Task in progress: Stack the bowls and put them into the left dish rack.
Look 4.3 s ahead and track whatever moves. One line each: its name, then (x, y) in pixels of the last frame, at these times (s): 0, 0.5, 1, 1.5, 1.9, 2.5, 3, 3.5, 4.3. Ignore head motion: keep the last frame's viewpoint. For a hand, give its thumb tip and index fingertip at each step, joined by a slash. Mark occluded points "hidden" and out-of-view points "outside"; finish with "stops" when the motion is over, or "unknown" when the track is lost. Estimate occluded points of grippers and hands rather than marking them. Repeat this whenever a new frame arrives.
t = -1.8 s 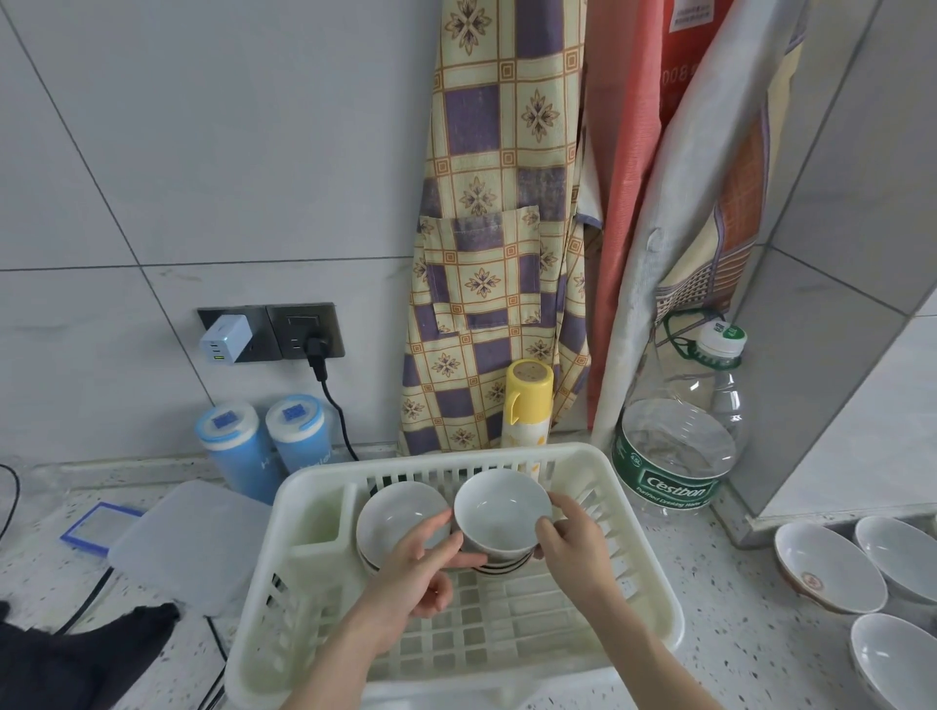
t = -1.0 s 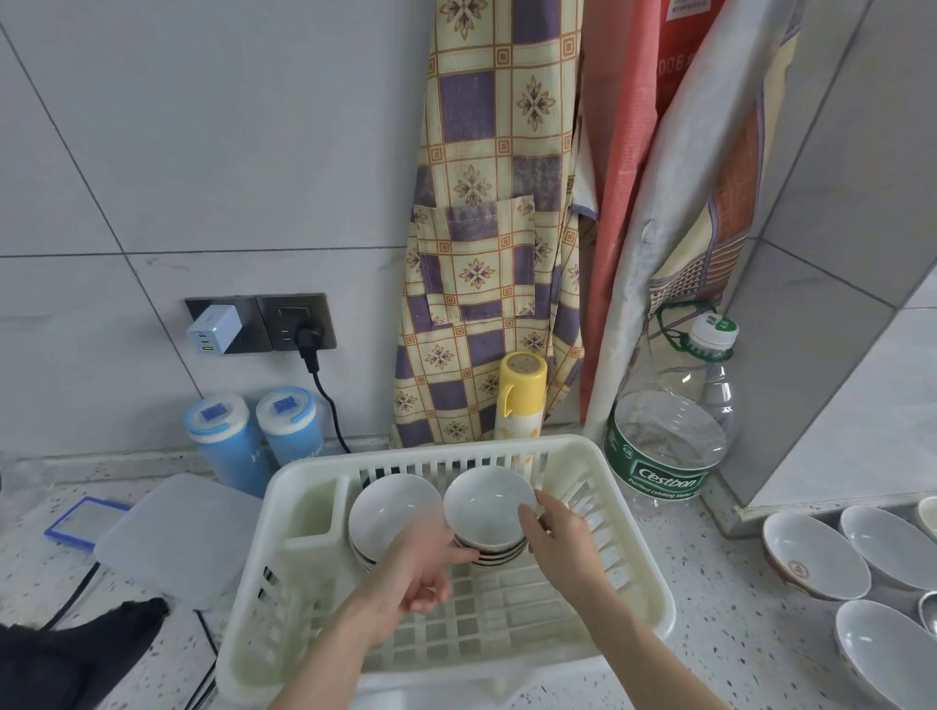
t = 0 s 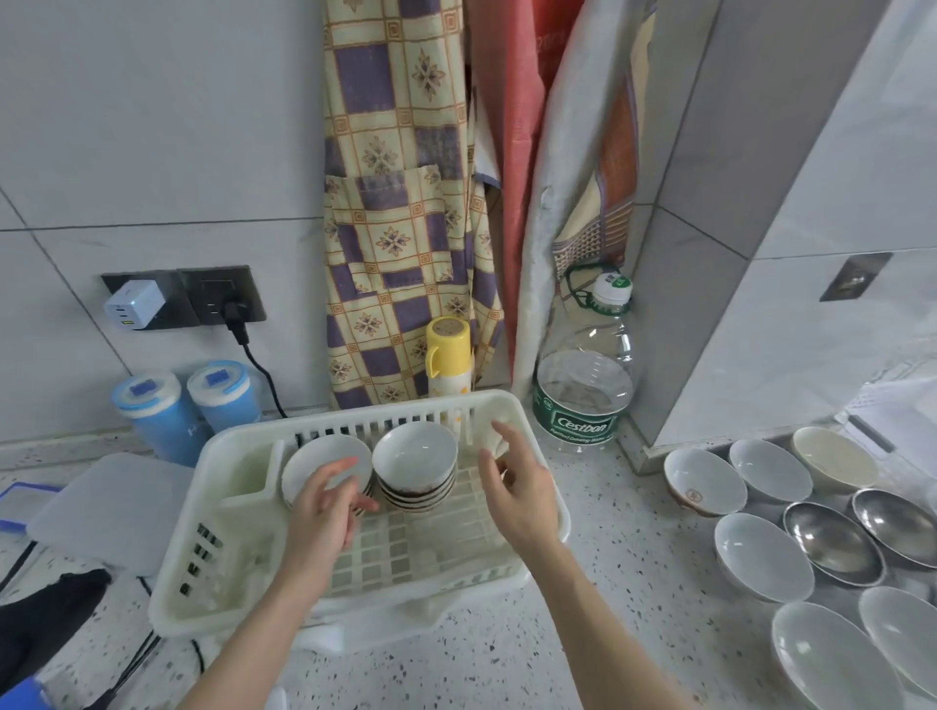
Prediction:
white ceramic bowl: (834, 662) (834, 662) (827, 666) (802, 657) (724, 592) (378, 551) (232, 482) (234, 473) (258, 478)
white ceramic bowl with red emblem outside: (903, 637) (903, 637) (903, 637) (909, 645) (903, 639) (570, 508) (411, 527) (381, 541) (382, 551)
left hand: (353, 476)/(360, 455) (643, 606)/(647, 611) (823, 696)/(796, 688) (800, 705)/(777, 664) (712, 645)/(705, 607) (354, 617)/(355, 573) (224, 534)/(212, 521) (231, 518)/(226, 505) (246, 521)/(236, 499)
right hand: (483, 448)/(488, 418) (755, 578)/(739, 563) outside outside/(934, 694) outside/(924, 692) (620, 556)/(603, 551) (457, 527)/(442, 528) (430, 528)/(421, 542) (415, 545)/(419, 539)

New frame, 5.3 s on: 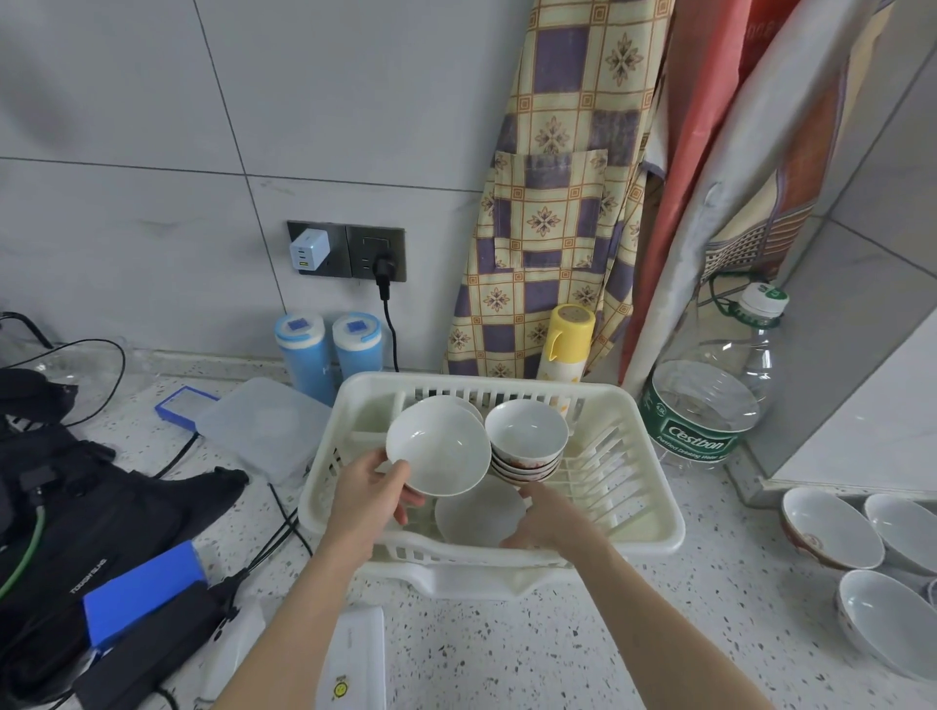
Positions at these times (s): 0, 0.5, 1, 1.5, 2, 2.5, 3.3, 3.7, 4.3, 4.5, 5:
white ceramic bowl: (438, 447) (450, 464) (479, 485) (481, 501) (479, 503) (478, 505) (478, 505) (467, 507) stops
white ceramic bowl with red emblem outside: (480, 517) (489, 521) (496, 539) hidden hidden hidden hidden hidden hidden hidden hidden
white ceramic bowl: (889, 622) (889, 622) (889, 622) (889, 622) (889, 622) (889, 622) (889, 622) (889, 622) (889, 622) (892, 623) (829, 610)
left hand: (400, 470)/(414, 453) (412, 483)/(424, 477) (445, 495)/(450, 493) (444, 498)/(440, 492) (438, 496)/(436, 497) (441, 495)/(438, 498) (440, 481)/(428, 502) (456, 495)/(457, 473) (875, 642)/(842, 632) (891, 647)/(861, 639) (815, 646)/(817, 640)
right hand: (502, 542)/(514, 496) (497, 536)/(520, 494) (525, 505)/(505, 509) (530, 513)/(524, 521) (531, 517)/(526, 524) (529, 527)/(516, 533) (531, 487)/(532, 509) (618, 500)/(599, 487) outside outside outside

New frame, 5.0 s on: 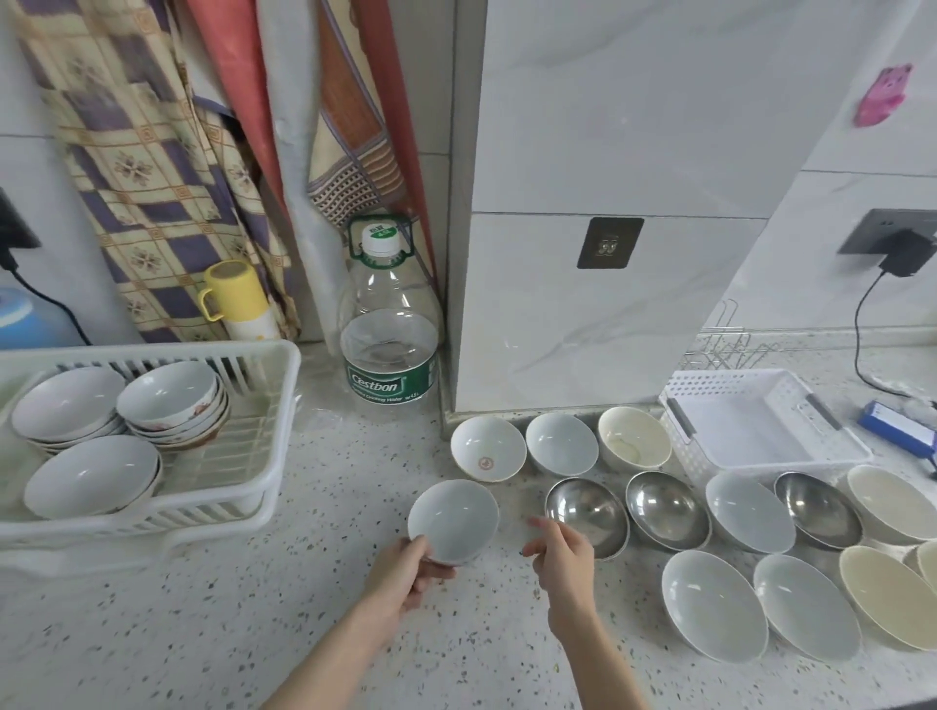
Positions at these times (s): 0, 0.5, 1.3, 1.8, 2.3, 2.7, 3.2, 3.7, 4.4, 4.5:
white ceramic bowl: (454, 521) (369, 523) (7, 469) outside (9, 425) (34, 434) (58, 462) (76, 470) (89, 471) (91, 471)
white bowl with red emblem inside: (488, 448) (491, 448) (239, 427) (73, 462) (78, 475) (83, 484) hidden hidden hidden hidden
left hand: (425, 555)/(435, 550) (332, 567)/(350, 548) outside outside outside outside outside (6, 481)/(23, 454) (13, 497)/(68, 462) (19, 498)/(69, 468)
right hand: (539, 524)/(525, 520) (491, 479)/(490, 477) (260, 463)/(243, 467) (108, 477)/(88, 497) (110, 481)/(95, 493) (109, 500)/(95, 503) (100, 463)/(116, 458) (100, 494)/(127, 454) (105, 482)/(122, 473) (105, 483)/(123, 475)

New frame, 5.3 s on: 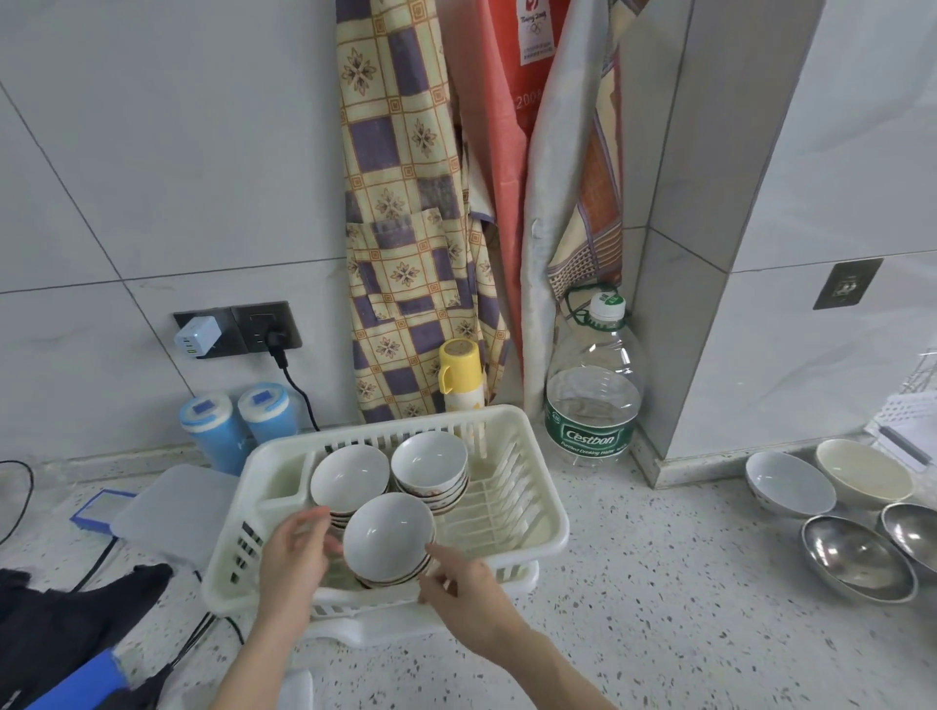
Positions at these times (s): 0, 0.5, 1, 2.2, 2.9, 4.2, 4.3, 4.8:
white ceramic bowl: hidden outside outside outside (770, 557) (367, 463) (367, 468) (358, 478)
white ceramic bowl: hidden outside outside outside outside (485, 513) (480, 517) (477, 527)
left hand: (326, 511)/(331, 510) (646, 495)/(654, 498) (849, 644)/(849, 646) outside (737, 602)/(753, 603) (356, 503)/(357, 488) (357, 508)/(358, 493) (354, 515)/(355, 505)
right hand: (426, 577)/(419, 542) (733, 562)/(710, 554) outside outside outside (517, 502)/(523, 513) (513, 505)/(517, 513) (524, 527)/(512, 527)

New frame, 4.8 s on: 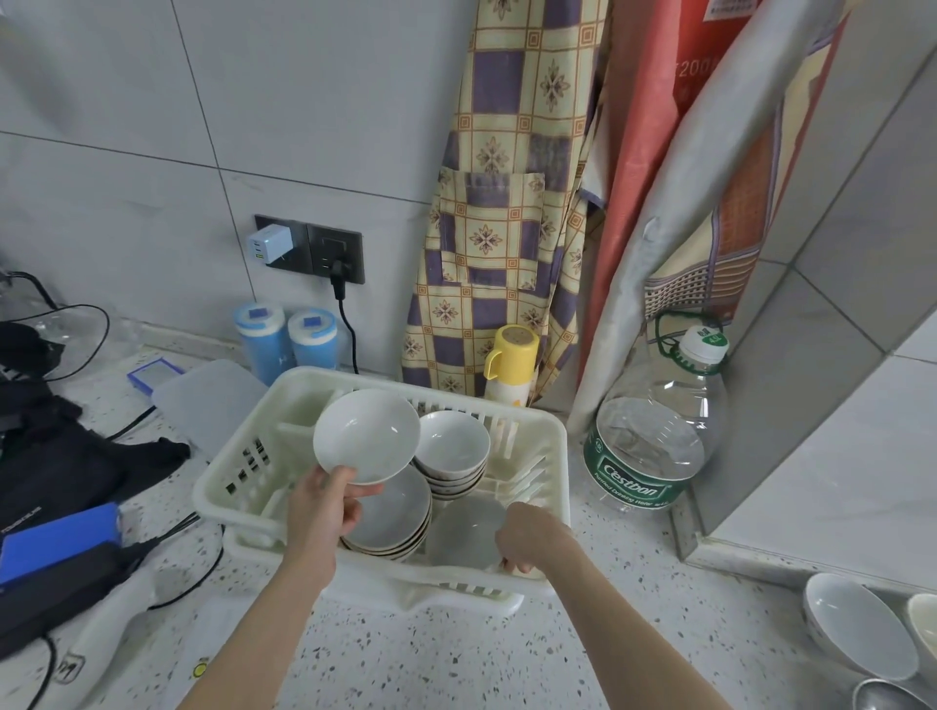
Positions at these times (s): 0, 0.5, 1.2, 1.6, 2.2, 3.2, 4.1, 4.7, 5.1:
white ceramic bowl: (366, 436) (379, 435) (447, 467) (487, 494) (484, 518) (476, 524) (473, 522) stops
white ceramic bowl: (468, 534) (470, 534) (491, 559) (491, 559) hidden hidden hidden hidden hidden
left hand: (351, 471)/(357, 460) (357, 470)/(365, 459) (411, 493)/(420, 481) (450, 506)/(459, 505) (449, 538)/(452, 523) (477, 542)/(455, 527) (453, 550)/(433, 566) (452, 549)/(434, 578) (452, 552)/(439, 580)
right hand: (521, 550)/(508, 544) (512, 562)/(520, 548) (529, 476)/(515, 495) (541, 511)/(522, 502) (546, 526)/(538, 528) (518, 520)/(524, 514) (514, 555)/(527, 527) (528, 545)/(526, 537) (523, 546)/(522, 533)

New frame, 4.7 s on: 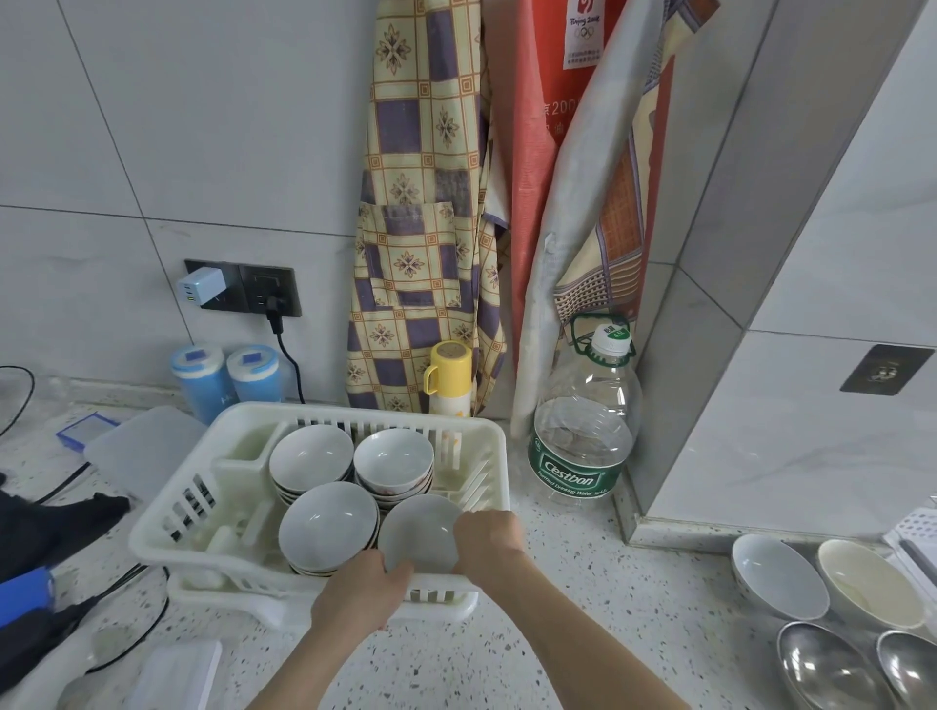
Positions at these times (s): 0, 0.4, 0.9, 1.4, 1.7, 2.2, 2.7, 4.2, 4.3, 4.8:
white ceramic bowl: (422, 534) (419, 532) (392, 538) (392, 538) (392, 538) (392, 538) (392, 538) (392, 538) (392, 538) hidden
white ceramic bowl with red pattern: (779, 577) (779, 577) (779, 577) (779, 577) (771, 572) (741, 563) (749, 563) (353, 475) (358, 476) (369, 478)
pale bluish-white ceramic bowl: hidden hidden outside outside outside outside outside (437, 526) (436, 526) (427, 535)
left hand: (401, 559)/(383, 588) (400, 562)/(389, 590) (520, 555)/(518, 534) (750, 586)/(758, 611) (750, 595)/(754, 608) (715, 588)/(718, 594) (717, 591)/(725, 596) (326, 515)/(334, 524) (330, 517)/(339, 527) (341, 518)/(349, 526)
right hand: (476, 546)/(474, 539) (471, 548)/(471, 536) (590, 584)/(576, 560) outside outside outside outside (479, 529)/(472, 531) (475, 527)/(472, 529) (479, 536)/(475, 546)

